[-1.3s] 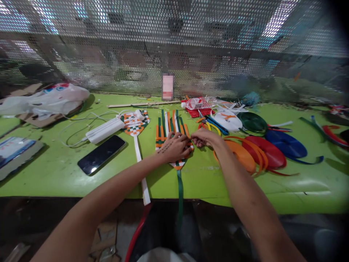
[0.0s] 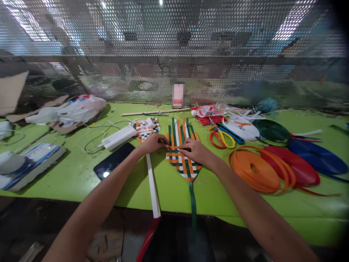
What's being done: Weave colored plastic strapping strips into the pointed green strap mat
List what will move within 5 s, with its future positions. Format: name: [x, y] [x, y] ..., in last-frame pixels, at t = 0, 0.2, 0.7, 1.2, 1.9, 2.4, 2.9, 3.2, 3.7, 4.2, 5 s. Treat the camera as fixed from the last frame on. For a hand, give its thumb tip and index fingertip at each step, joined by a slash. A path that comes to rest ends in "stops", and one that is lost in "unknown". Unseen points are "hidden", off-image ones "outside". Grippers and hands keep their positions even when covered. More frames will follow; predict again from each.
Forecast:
left hand: [169, 147]/[169, 146] [169, 147]/[168, 146] [169, 147]/[167, 144] [168, 149]/[166, 141] [164, 144]/[167, 142] [163, 143]/[167, 142] [163, 142]/[167, 142] [163, 142]/[167, 142] [167, 144]/[167, 142] [165, 144]/[167, 143] [173, 148]/[168, 143]
right hand: [180, 150]/[177, 149] [180, 150]/[178, 150] [181, 151]/[172, 147] [173, 152]/[171, 152] [169, 150]/[167, 151] [169, 147]/[166, 150] [168, 148]/[166, 151] [169, 148]/[167, 150] [169, 147]/[167, 151] [170, 147]/[168, 151] [197, 140]/[198, 141]

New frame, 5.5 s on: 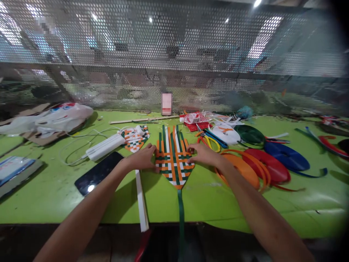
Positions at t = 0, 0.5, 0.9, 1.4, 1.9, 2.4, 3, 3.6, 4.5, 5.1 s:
left hand: [159, 171]/[156, 156] [165, 171]/[161, 152] [168, 171]/[164, 157] [171, 175]/[166, 162] [171, 170]/[166, 157] [171, 168]/[167, 153] [172, 168]/[166, 154] [165, 165]/[159, 154] [175, 163]/[174, 160] [174, 161]/[171, 156]
right hand: [187, 162]/[188, 154] [186, 162]/[186, 149] [186, 168]/[185, 159] [185, 172]/[184, 160] [183, 167]/[183, 156] [181, 162]/[184, 151] [182, 161]/[186, 153] [181, 162]/[185, 153] [178, 160]/[177, 155] [178, 155]/[181, 157]

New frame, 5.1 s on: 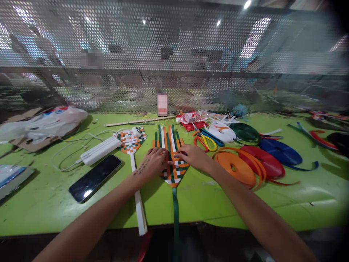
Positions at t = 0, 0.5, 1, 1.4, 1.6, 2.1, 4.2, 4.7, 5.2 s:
green strapping strip: hidden hidden hidden hidden hidden hidden [134, 120] [151, 122] [152, 120]
red and yellow handled scissors: [203, 140] [203, 140] [203, 140] [203, 140] [203, 140] [203, 140] hidden hidden [190, 146]
left hand: [172, 162]/[169, 157] [170, 159]/[166, 156] [170, 158]/[164, 158] [168, 156]/[164, 158] [168, 155]/[165, 156] [163, 148]/[162, 149] [124, 122]/[122, 124] [119, 121]/[118, 124] [113, 120]/[112, 123]
right hand: [175, 155]/[179, 157] [181, 151]/[182, 155] [192, 150]/[195, 153] [192, 150]/[193, 152] [210, 140]/[210, 140] [232, 136]/[229, 134] unknown

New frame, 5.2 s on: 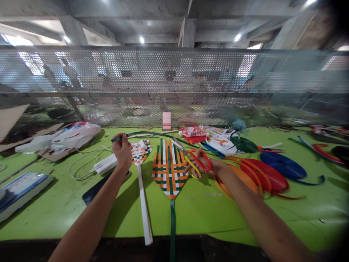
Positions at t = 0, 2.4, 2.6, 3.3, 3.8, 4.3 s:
red and yellow handled scissors: [193, 158] hidden hidden [192, 153] [191, 152] [193, 151]
left hand: [126, 134]/[125, 136] [140, 137]/[138, 138] [145, 139]/[141, 140] [129, 133]/[127, 135] [122, 133]/[122, 136] [119, 132]/[120, 137]

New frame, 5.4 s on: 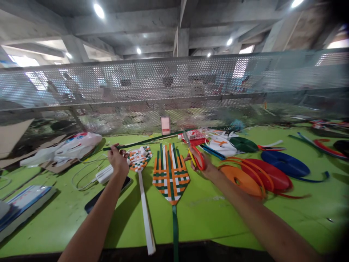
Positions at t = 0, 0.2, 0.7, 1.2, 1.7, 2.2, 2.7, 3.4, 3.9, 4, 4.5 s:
green strapping strip: [155, 138] [156, 139] [156, 139] [156, 139] [156, 138] [156, 139] [156, 137] [156, 137] [156, 137] [148, 145] [133, 169]
red and yellow handled scissors: [193, 152] [195, 151] [194, 151] [194, 151] [194, 152] [194, 152] [193, 151] [194, 151] [194, 151] [195, 151] [200, 152]
left hand: [113, 142]/[118, 146] [116, 142]/[121, 146] [112, 143]/[118, 143] [113, 143]/[118, 144] [113, 142]/[119, 144] [114, 144]/[119, 144] [115, 142]/[120, 144] [118, 142]/[123, 144] [118, 142]/[123, 145] stops
right hand: [190, 149]/[189, 156] [192, 147]/[190, 154] [190, 148]/[190, 155] [189, 148]/[189, 156] [189, 148]/[189, 156] [188, 149]/[189, 156] [189, 148]/[189, 155] [190, 147]/[191, 155] [190, 148]/[191, 157] [190, 148]/[192, 157] [196, 150]/[202, 157]

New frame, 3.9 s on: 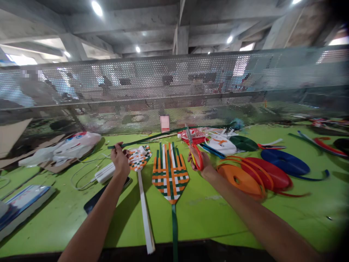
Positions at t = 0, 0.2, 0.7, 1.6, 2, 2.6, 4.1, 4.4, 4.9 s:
green strapping strip: [155, 136] [147, 144] [132, 169] [191, 156] [187, 161] [192, 152] [196, 145] [201, 146] [210, 149]
red and yellow handled scissors: [194, 151] [194, 150] [200, 151] [200, 155] stops
left hand: [117, 141]/[122, 144] [117, 142]/[122, 144] [119, 142]/[125, 144] [155, 152]/[152, 153] [170, 162]/[168, 164] [172, 165]/[171, 164] unknown
right hand: [189, 147]/[191, 156] [190, 147]/[192, 156] [196, 149]/[202, 156] [183, 161]/[183, 151] [186, 152]/[184, 157] [180, 160]/[181, 162] [187, 153]/[191, 152] [188, 151]/[190, 152] [190, 152]/[193, 152]

